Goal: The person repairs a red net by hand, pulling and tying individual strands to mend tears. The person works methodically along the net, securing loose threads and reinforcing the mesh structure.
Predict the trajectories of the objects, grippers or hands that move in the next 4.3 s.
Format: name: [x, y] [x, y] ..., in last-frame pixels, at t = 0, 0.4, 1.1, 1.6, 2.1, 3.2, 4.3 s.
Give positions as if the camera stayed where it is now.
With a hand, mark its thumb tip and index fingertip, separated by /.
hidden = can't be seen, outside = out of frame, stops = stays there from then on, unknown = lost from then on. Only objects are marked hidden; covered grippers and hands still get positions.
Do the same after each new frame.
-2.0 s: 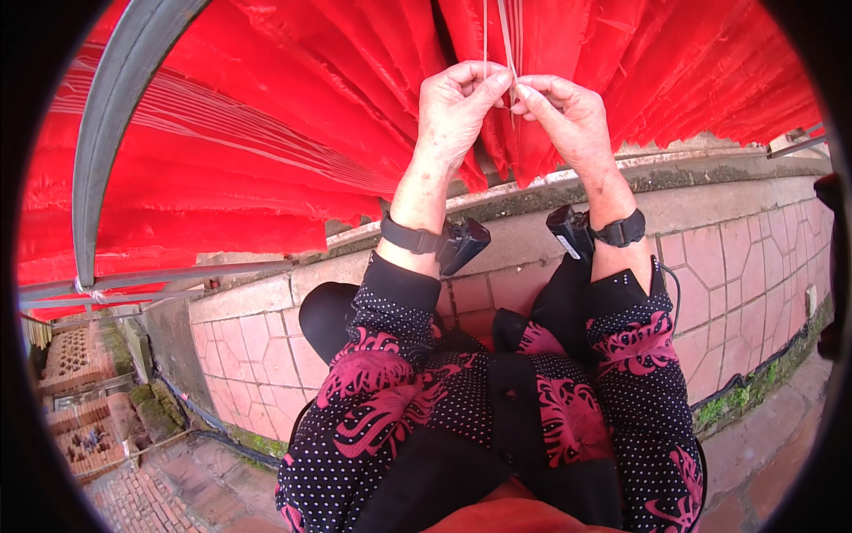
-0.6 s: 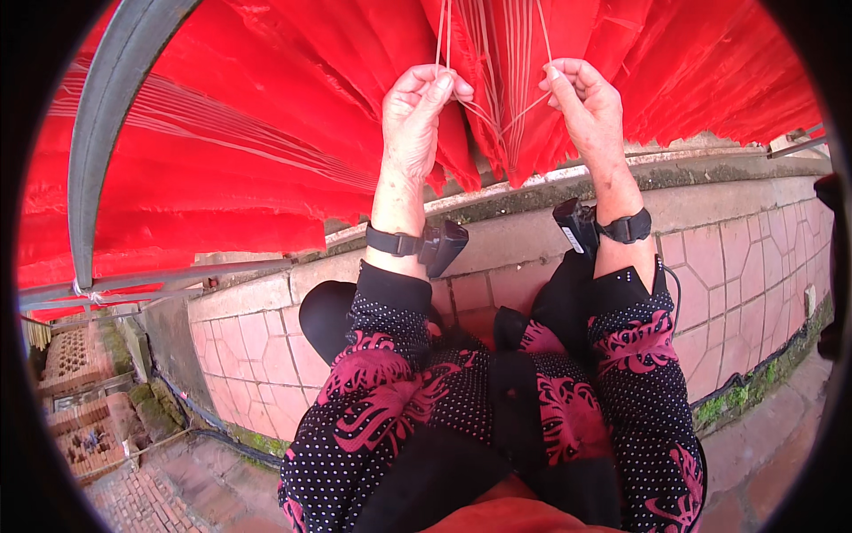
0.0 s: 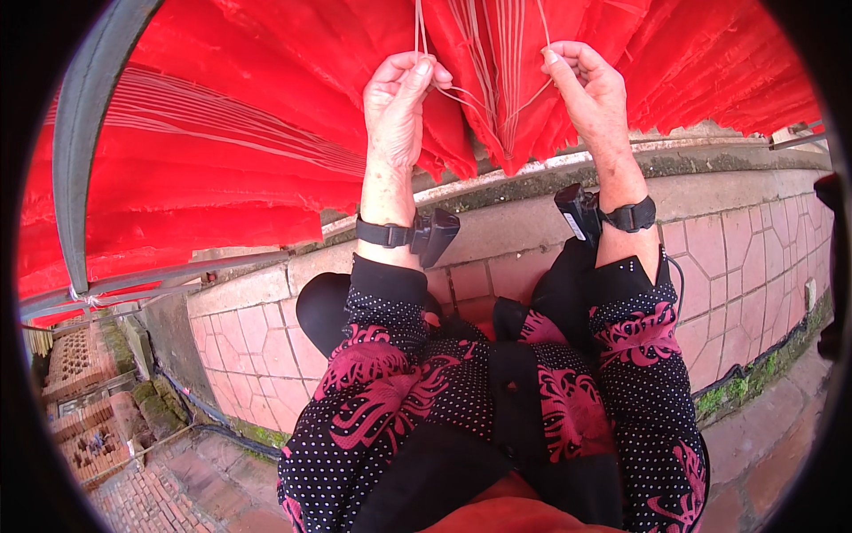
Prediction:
red net panel with white strands: [495, 67] [498, 67] [298, 141] [299, 128] [327, 93] [335, 89] [350, 79]
left hand: [424, 64]/[428, 59] [447, 68]/[453, 61] [440, 131]/[445, 119] [353, 138]/[332, 125] [420, 132]/[412, 133] [387, 116]/[384, 107] [363, 101]/[359, 85]
right hand: [546, 57]/[542, 49] [532, 65]/[527, 57] [552, 53]/[566, 29] [455, 133]/[454, 109] [407, 130]/[420, 88] [421, 107]/[413, 107] [436, 105]/[428, 103]

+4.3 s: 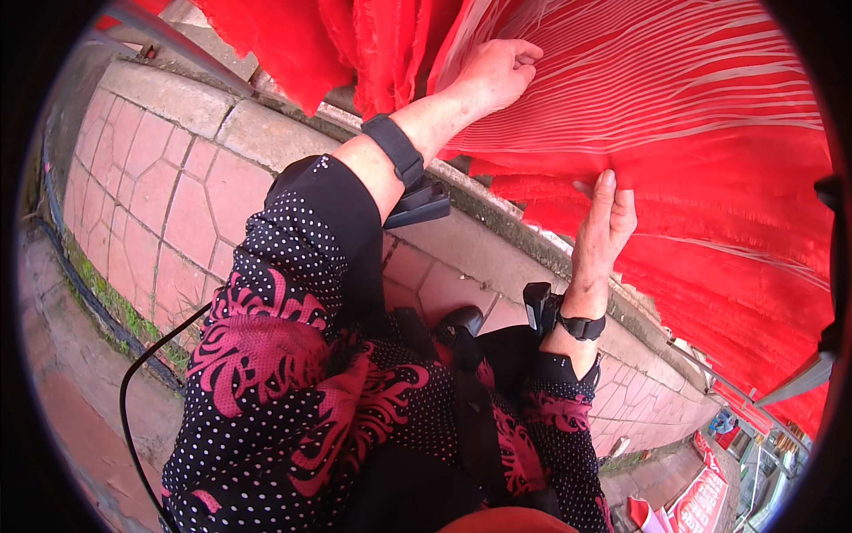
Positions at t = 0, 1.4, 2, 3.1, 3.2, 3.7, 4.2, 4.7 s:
red net panel with white strands: [586, 73] [598, 88] [598, 89] [601, 87] [601, 89] [599, 94] [599, 103] [591, 84]
left hand: [531, 71]/[538, 55] [578, 77]/[578, 76] [564, 55]/[568, 51] [558, 64]/[563, 53] [558, 64]/[563, 53] [552, 68]/[554, 60] [572, 103]/[560, 101] [584, 162]/[571, 142]
right hand: [608, 174]/[598, 159] [603, 192]/[595, 179] [604, 191]/[590, 195] [603, 191]/[588, 193] [602, 191]/[588, 193] [599, 192]/[586, 194] [602, 192]/[587, 196] [596, 183]/[584, 181]

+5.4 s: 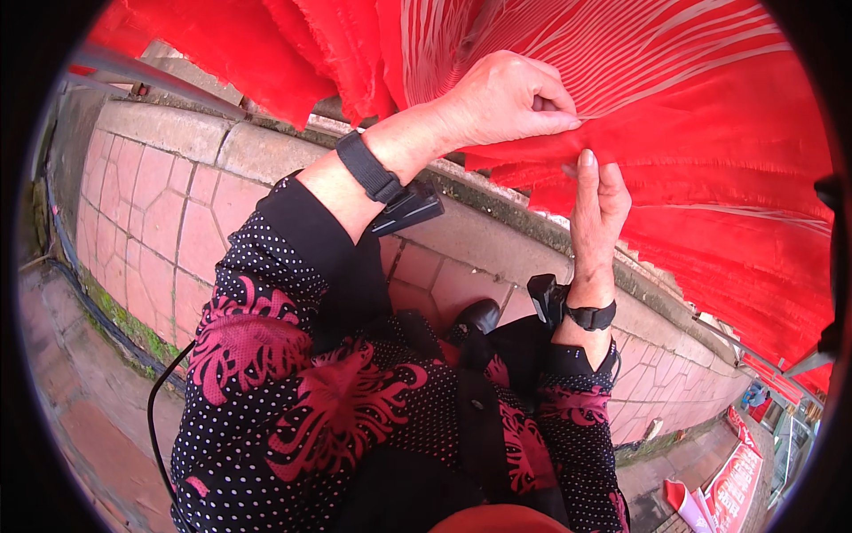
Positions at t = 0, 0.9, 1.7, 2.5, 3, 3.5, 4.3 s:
red net panel with white strands: [559, 47] [534, 53] hidden hidden [618, 134] [645, 128] [644, 108]
left hand: [567, 126]/[568, 116] [543, 113]/[543, 103] [468, 135]/[476, 115] [571, 219]/[587, 212] [556, 125]/[554, 120] [631, 167]/[598, 138] [638, 93]/[643, 84]
right hand: [584, 156]/[572, 152] [579, 152]/[574, 140] [620, 155]/[615, 139] [683, 205]/[680, 204] [673, 186]/[679, 180] [648, 156]/[651, 146] [679, 171]/[671, 162]

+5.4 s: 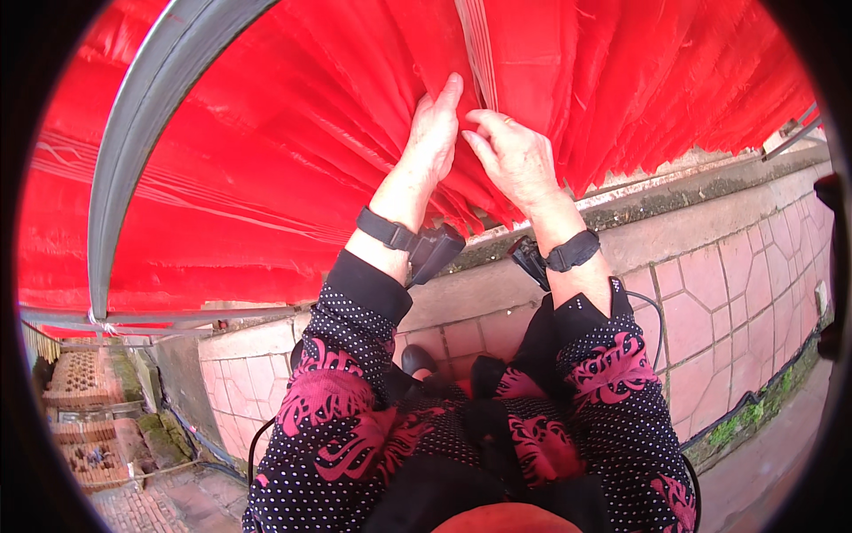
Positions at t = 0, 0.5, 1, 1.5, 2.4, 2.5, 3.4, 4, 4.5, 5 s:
red net panel with white strands: [479, 60] [469, 58] [461, 78] [455, 92] [427, 118] [426, 120] [425, 159] [412, 126] [417, 110] [415, 72]
left hand: [455, 72]/[458, 74] [443, 98]/[455, 92] [420, 111]/[436, 103] [359, 124]/[372, 117] [323, 155]/[338, 151] [323, 154]/[342, 145] [316, 160]/[321, 152] [353, 155]/[362, 146] [394, 154]/[389, 151] [508, 123]/[504, 96]
right hand: [474, 133]/[479, 121] [486, 117]/[538, 81] [534, 92]/[534, 90] [578, 85]/[577, 105] [608, 88]/[609, 123] [597, 85]/[604, 126] [560, 99]/[562, 94] [448, 163]/[478, 169] [412, 186]/[425, 183] [424, 167]/[427, 153]

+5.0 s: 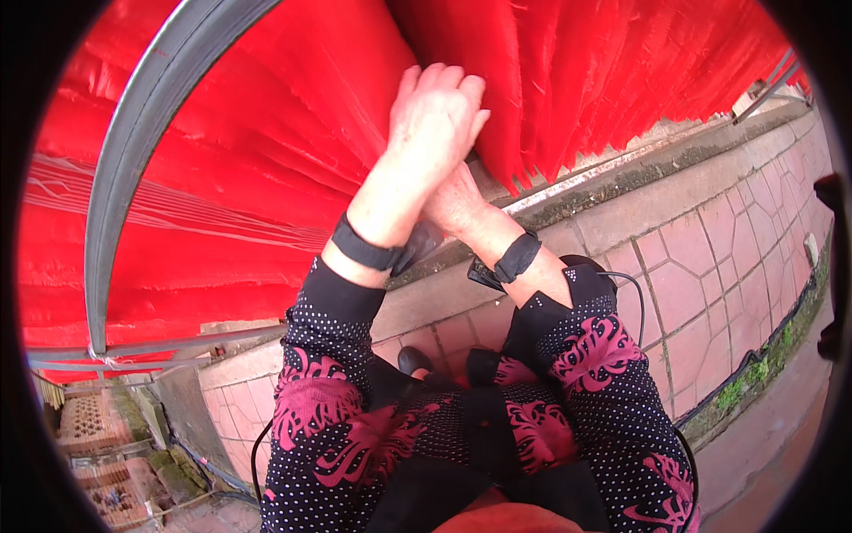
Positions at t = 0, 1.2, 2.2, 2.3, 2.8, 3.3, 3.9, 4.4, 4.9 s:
red net panel with white strands: hidden [474, 59] [460, 61] [456, 63] [453, 70] [455, 82] [450, 91] [450, 94] [432, 82]
left hand: [478, 114]/[471, 87] [468, 66]/[457, 75] [444, 74]/[446, 80] [428, 76]/[431, 79] [361, 88]/[364, 91] [303, 113]/[309, 109] [303, 117]/[308, 110] [309, 115]/[315, 108] [336, 111]/[341, 101]
right hand: [398, 169]/[400, 154] [481, 95]/[499, 90] [491, 80]/[496, 73] [501, 75]/[505, 70] [551, 64]/[556, 61] [590, 60]/[592, 59] [579, 60]/[583, 59] [559, 62]/[569, 66] [464, 135]/[479, 137]

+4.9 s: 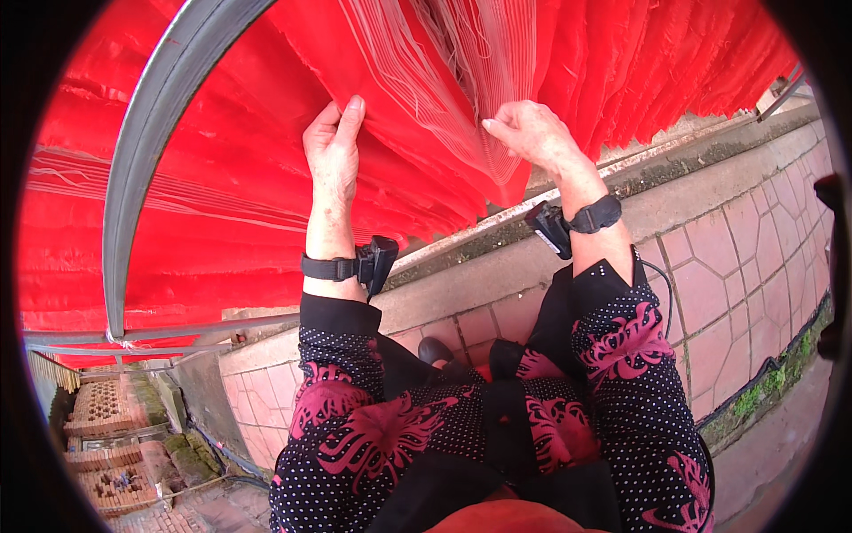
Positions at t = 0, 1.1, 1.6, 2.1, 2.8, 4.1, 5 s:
red net panel with white strands: [453, 73] [466, 66] [463, 88] [467, 83] [484, 51] [301, 185] [332, 162]
left hand: [357, 101]/[362, 92] [377, 92]/[384, 71] [353, 95]/[357, 75] [358, 95]/[363, 74] [421, 83]/[426, 64] [354, 211]/[329, 212] [410, 211]/[406, 210]
right hand: [487, 127]/[502, 129] [467, 105]/[468, 101] [496, 89]/[493, 88] [498, 137]/[498, 138] [454, 95]/[464, 81] [499, 93]/[514, 56] [379, 183]/[390, 162]

